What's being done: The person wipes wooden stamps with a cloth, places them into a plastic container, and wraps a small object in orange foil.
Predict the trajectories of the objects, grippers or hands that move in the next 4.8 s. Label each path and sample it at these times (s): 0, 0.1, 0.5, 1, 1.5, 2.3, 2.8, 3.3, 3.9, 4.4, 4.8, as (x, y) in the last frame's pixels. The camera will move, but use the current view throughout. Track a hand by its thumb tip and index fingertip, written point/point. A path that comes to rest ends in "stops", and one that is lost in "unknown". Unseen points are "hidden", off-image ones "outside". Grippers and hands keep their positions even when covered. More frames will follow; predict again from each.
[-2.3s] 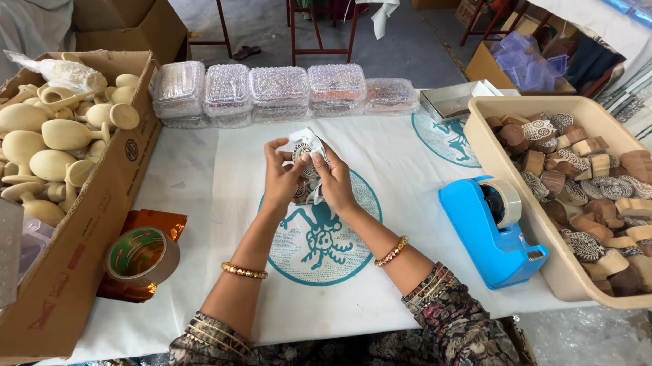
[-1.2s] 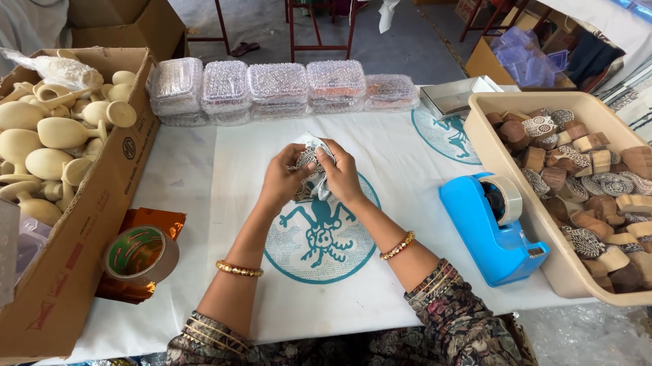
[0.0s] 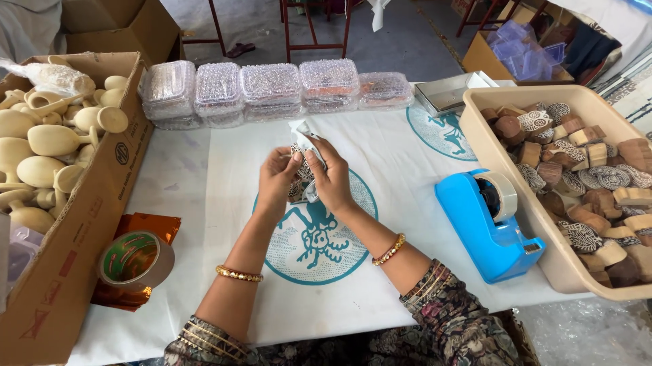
carved wooden stamp: (301, 155) (300, 155) (308, 165) (291, 154) (298, 155) (320, 169) (325, 163) (308, 166) (315, 169) stops
small white wiping cloth: (307, 139) (308, 141) (310, 147) (307, 145) (306, 138) (324, 151) (333, 142) (310, 149) (319, 146) (333, 147) (323, 151)
left hand: (299, 154)/(299, 152) (305, 157)/(306, 158) (319, 170)/(314, 156) (297, 151)/(297, 140) (304, 156)/(302, 147) (328, 173)/(312, 149) (326, 167)/(320, 153) (309, 161)/(298, 147) (326, 174)/(320, 147) (328, 170)/(320, 161) (319, 165)/(316, 157)
right hand: (307, 151)/(303, 134) (308, 153)/(303, 136) (316, 150)/(309, 142) (311, 155)/(306, 141) (306, 158)/(305, 135) (333, 152)/(327, 144) (342, 145)/(336, 136) (314, 157)/(308, 143) (322, 161)/(318, 139) (336, 151)/(329, 142) (325, 160)/(320, 145)

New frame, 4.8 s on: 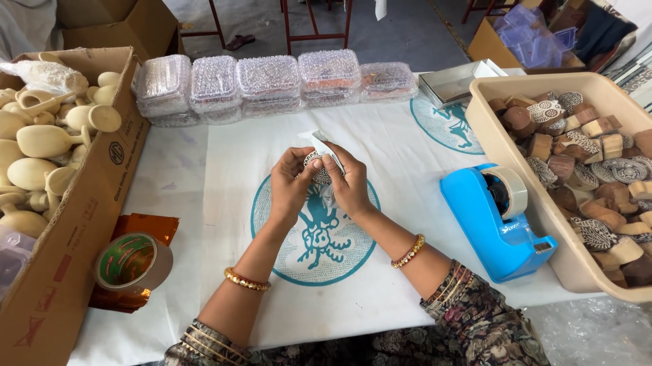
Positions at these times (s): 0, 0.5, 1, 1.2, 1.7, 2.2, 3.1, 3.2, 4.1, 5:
carved wooden stamp: (317, 165) (316, 161) (331, 165) (322, 164) (314, 173) (323, 162) (324, 174) (324, 172) (316, 164) (308, 153)
small white wiping cloth: (323, 146) (325, 145) (340, 142) (329, 143) (320, 155) (331, 147) (329, 152) (331, 150) (323, 152) (321, 145)
left hand: (320, 161)/(316, 152) (322, 165)/(318, 151) (335, 173)/(330, 160) (321, 165)/(319, 150) (319, 164)/(317, 160) (332, 173)/(324, 154) (320, 170)/(321, 162) (323, 167)/(315, 154) (324, 170)/(318, 158) (316, 163)/(304, 139)
right hand: (325, 156)/(320, 140) (325, 155)/(320, 137) (341, 144)/(334, 137) (332, 147)/(325, 142) (320, 158)/(315, 146) (327, 151)/(325, 143) (329, 151)/(326, 151) (331, 148)/(327, 148) (318, 156)/(315, 143) (322, 163)/(316, 141)

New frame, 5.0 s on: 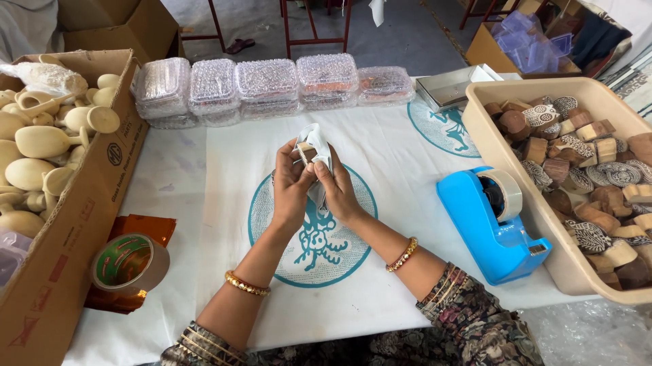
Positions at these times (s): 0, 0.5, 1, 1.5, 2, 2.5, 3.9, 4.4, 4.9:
carved wooden stamp: (306, 154) (318, 157) (315, 151) (337, 164) (310, 150) (292, 144) (331, 161) (337, 168) (289, 149)
small white wiping cloth: (319, 145) (330, 140) (324, 138) (342, 133) (318, 134) (315, 174) (336, 141) (338, 143) (328, 147)
left hand: (314, 163)/(302, 140) (324, 172)/(315, 141) (314, 168)/(305, 132) (331, 181)/(333, 147) (313, 163)/(305, 135) (295, 160)/(284, 129) (327, 178)/(327, 147) (338, 186)/(335, 154) (304, 154)/(279, 139)
right hand: (320, 163)/(314, 141) (333, 155)/(320, 144) (327, 165)/(316, 144) (353, 147)/(343, 133) (328, 162)/(323, 140) (319, 169)/(313, 162) (341, 152)/(332, 139) (344, 149)/(330, 143) (333, 155)/(326, 147)

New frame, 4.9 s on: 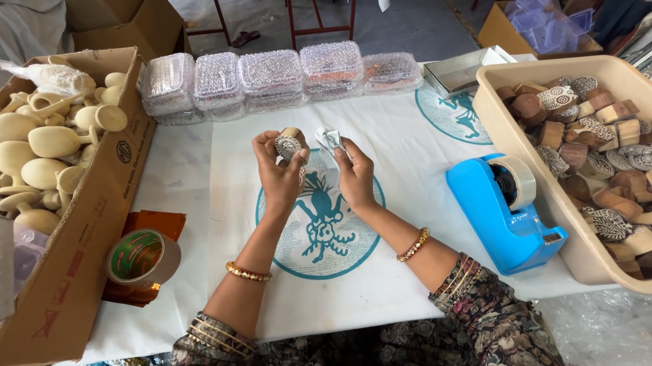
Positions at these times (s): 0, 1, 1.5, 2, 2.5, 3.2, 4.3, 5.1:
carved wooden stamp: (290, 144) (308, 156) (316, 165) (299, 164) (325, 172) (308, 161) (292, 146) (252, 167)
small white wiping cloth: (330, 141) (314, 159) (324, 148) (317, 156) (326, 147) (314, 149) (308, 149) (335, 138)
left hand: (305, 149)/(280, 134) (306, 152)/(311, 138) (314, 155)/(315, 147) (303, 156)/(289, 141) (338, 172)/(320, 144) (299, 149)/(307, 136) (319, 161)/(287, 121) (270, 197)/(253, 158)
right hand: (336, 149)/(328, 141) (330, 160)/(323, 158) (328, 152)/(327, 140) (322, 163)/(320, 152) (332, 147)/(328, 144) (331, 156)/(319, 140) (321, 158)/(314, 142) (343, 143)/(340, 130)

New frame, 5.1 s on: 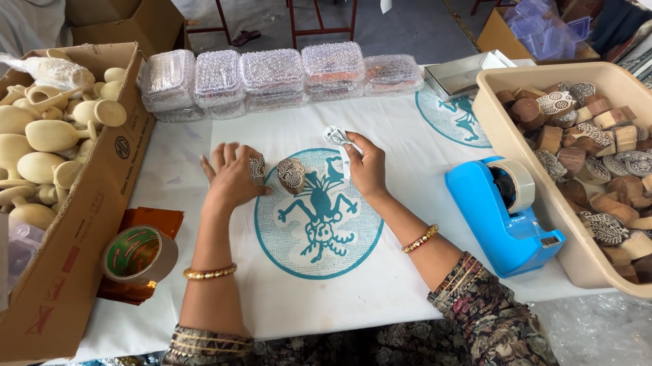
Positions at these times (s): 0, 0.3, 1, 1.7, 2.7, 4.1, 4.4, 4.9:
carved wooden stamp: (291, 175) (294, 172) (302, 149) (320, 159) (293, 152) (304, 157) (295, 152) (292, 150)
small white wiping cloth: (338, 139) (334, 140) (308, 157) (331, 135) (315, 149) (321, 148) (323, 146) (317, 149)
left hand: (271, 197)/(254, 157) (308, 201)/(285, 159) (330, 181)/(299, 129) (339, 186)/(315, 137) (308, 156)/(292, 132) (318, 166)/(296, 130) (303, 152)/(287, 136) (309, 154)/(292, 138)
right hand: (346, 144)/(343, 132) (344, 146)/(342, 134) (321, 162)/(311, 149) (334, 146)/(328, 133) (320, 160)/(316, 143) (324, 164)/(321, 142) (321, 162)/(322, 140) (319, 166)/(316, 146)

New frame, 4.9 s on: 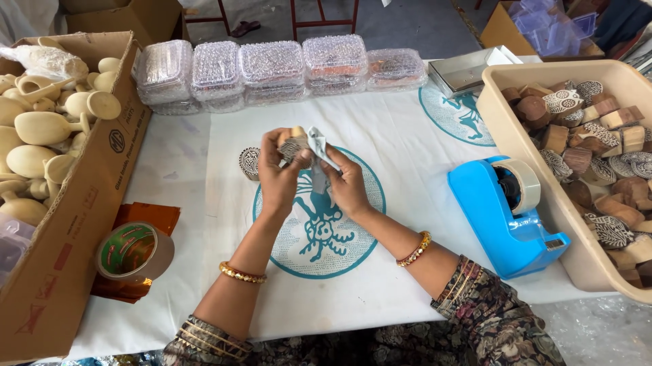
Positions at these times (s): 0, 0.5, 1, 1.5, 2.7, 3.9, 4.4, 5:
carved wooden stamp: (292, 146) (302, 154) (280, 145) (315, 163) (309, 153) (305, 153) (315, 156) (313, 150)
left hand: (310, 151)/(293, 134) (319, 158)/(304, 136) (289, 142)/(277, 130) (334, 172)/(317, 141) (318, 160)/(298, 136) (324, 160)/(308, 133) (319, 161)/(308, 132) (316, 154)/(316, 142)
right hand: (320, 163)/(317, 143) (323, 161)/(320, 141) (315, 166)/(309, 149) (333, 157)/(328, 138) stops

